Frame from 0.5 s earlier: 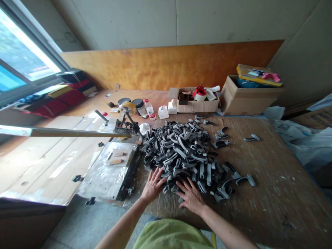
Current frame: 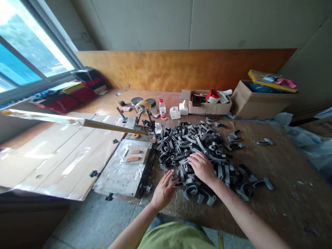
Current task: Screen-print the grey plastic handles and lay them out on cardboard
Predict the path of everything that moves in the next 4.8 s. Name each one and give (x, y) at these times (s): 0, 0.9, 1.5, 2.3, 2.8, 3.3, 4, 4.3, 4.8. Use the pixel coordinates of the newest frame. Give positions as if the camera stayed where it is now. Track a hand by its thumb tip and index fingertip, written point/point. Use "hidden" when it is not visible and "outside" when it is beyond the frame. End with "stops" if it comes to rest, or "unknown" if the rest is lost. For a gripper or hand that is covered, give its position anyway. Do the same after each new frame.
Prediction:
pile of grey plastic handles: (200, 158) (168, 155) stops
screen-printing frame with green mesh: (75, 122) (75, 122) (75, 122) (75, 122) (85, 163) (108, 165) (109, 164) (108, 165) (86, 163)
small wooden squeegee: hidden hidden hidden hidden (131, 130) (134, 138) (129, 151) (125, 150) (131, 129)
grey plastic handle: (189, 161) (121, 154) (116, 153) (117, 155) hidden hidden hidden hidden hidden
left hand: (172, 188)/(179, 180) (84, 185)/(76, 185) (120, 159)/(122, 151) (70, 128)/(80, 127) (69, 153)/(83, 154) (91, 165)/(101, 161) (91, 165)/(101, 162) (90, 165)/(100, 162) (70, 155)/(86, 152)
right hand: (190, 162)/(186, 160) (132, 156)/(131, 156) (125, 156)/(124, 149) (122, 160)/(123, 152) (145, 139)/(149, 135) (129, 141)/(131, 139) (123, 155)/(122, 157) (123, 152)/(122, 153) (127, 131)/(126, 120)

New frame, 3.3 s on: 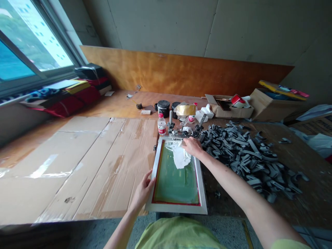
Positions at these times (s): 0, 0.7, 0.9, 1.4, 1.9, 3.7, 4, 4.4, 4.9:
screen-printing frame with green mesh: (176, 175) (177, 174) (177, 175) (180, 174) (187, 129) (187, 129) (187, 129) (187, 129) (178, 176)
small wooden squeegee: (184, 143) (188, 158) (182, 157) (183, 134) hidden (183, 126) stops
grey plastic handle: hidden hidden hidden hidden (186, 158) (130, 185) (126, 188) (135, 189) (135, 189)
grey plastic handle: hidden hidden hidden hidden hidden (200, 153) (186, 160) (180, 163) hidden
left hand: (154, 178)/(153, 171) (154, 177)/(154, 173) (154, 177)/(153, 173) (150, 168)/(151, 163) (152, 139)/(156, 140) (135, 182)/(134, 190) (130, 190)/(125, 197) (137, 130)/(145, 132) (153, 172)/(152, 166)
right hand: (184, 147)/(185, 144) (189, 163)/(187, 165) (185, 159)/(183, 161) (185, 137)/(183, 125) (187, 163)/(187, 159) (203, 154)/(203, 153) (192, 163)/(190, 162) (177, 170)/(173, 161) (193, 143)/(191, 133)

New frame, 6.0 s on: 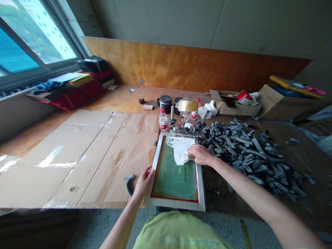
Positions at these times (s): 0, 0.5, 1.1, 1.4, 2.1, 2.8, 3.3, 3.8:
screen-printing frame with green mesh: (176, 171) (177, 172) (188, 124) (188, 124) (188, 124) (188, 124) (188, 125) (179, 171)
small wooden squeegee: (189, 152) (185, 141) hidden hidden hidden hidden hidden (185, 132)
grey plastic handle: hidden hidden (187, 157) (176, 164) (136, 160) (142, 160) stops
grey plastic handle: hidden hidden hidden hidden (220, 151) (183, 155) (182, 157) hidden
left hand: (155, 169)/(155, 167) (154, 169)/(153, 164) (144, 125)/(153, 126) (171, 166)/(175, 171) (136, 163)/(136, 165) (139, 146)/(139, 152) (144, 115)/(144, 128) (148, 159)/(152, 159)
right hand: (192, 155)/(189, 158) (186, 147)/(181, 139) (191, 157)/(191, 151) (178, 170)/(178, 169) (217, 151)/(218, 150) (186, 158)/(179, 151) (181, 157)/(178, 150) (200, 144)/(199, 137)

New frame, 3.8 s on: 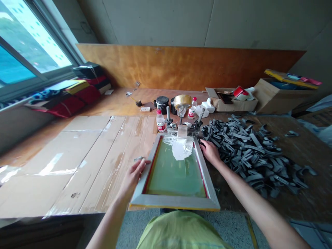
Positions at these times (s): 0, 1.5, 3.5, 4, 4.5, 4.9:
screen-printing frame with green mesh: (176, 170) (176, 170) (184, 124) (184, 124) (177, 166) (175, 170)
small wooden squeegee: (182, 131) (181, 134) hidden hidden (182, 129) (181, 139)
grey plastic handle: hidden hidden (204, 151) (181, 157) hidden hidden
left hand: (145, 160)/(150, 160) (149, 164)/(150, 160) (138, 166)/(137, 164) (137, 133)/(141, 140) (144, 154)/(151, 154) (154, 167)/(151, 161)
right hand: (198, 143)/(196, 136) (182, 137)/(179, 126) (207, 154)/(208, 150) (183, 160)/(179, 156) (201, 145)/(196, 146) (183, 141)/(181, 136)

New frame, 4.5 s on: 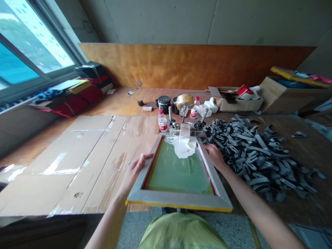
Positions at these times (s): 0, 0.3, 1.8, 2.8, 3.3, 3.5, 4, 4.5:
screen-printing frame with green mesh: (179, 170) (178, 172) (184, 132) (191, 126) (191, 126) (188, 125) (178, 173) (179, 172)
small wooden squeegee: (185, 130) (184, 139) (184, 122) hidden hidden hidden (182, 137) (189, 157)
grey plastic handle: hidden hidden (188, 158) (126, 170) (130, 168) stops
grey plastic handle: hidden hidden hidden (212, 149) (183, 157) (184, 158) hidden hidden
left hand: (146, 156)/(153, 156) (156, 169)/(153, 162) (139, 129)/(151, 133) (134, 168)/(132, 172) (140, 137)/(143, 144) (139, 125)/(144, 137) (155, 170)/(152, 162) (155, 170)/(155, 166)
right hand: (204, 146)/(199, 147) (186, 142)/(183, 137) (198, 148)/(198, 146) (214, 152)/(214, 150) (186, 160)/(184, 160) (187, 162)/(183, 159) (188, 140)/(189, 132) (195, 157)/(191, 160)

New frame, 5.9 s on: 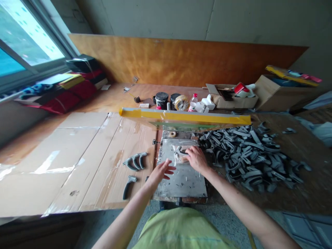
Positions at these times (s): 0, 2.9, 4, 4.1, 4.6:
screen-printing frame with green mesh: (184, 120) (182, 159) (176, 168) stops
small wooden squeegee: hidden (183, 125) (188, 153) (189, 151) (185, 144)
grey plastic handle: (183, 151) (121, 167) stops
left hand: (169, 157)/(173, 161) (146, 143)/(151, 147) (154, 164)/(153, 159) stops
right hand: (183, 157)/(184, 157) (205, 139)/(203, 136) (193, 154)/(188, 157) (192, 153)/(188, 156) (186, 147)/(181, 144)

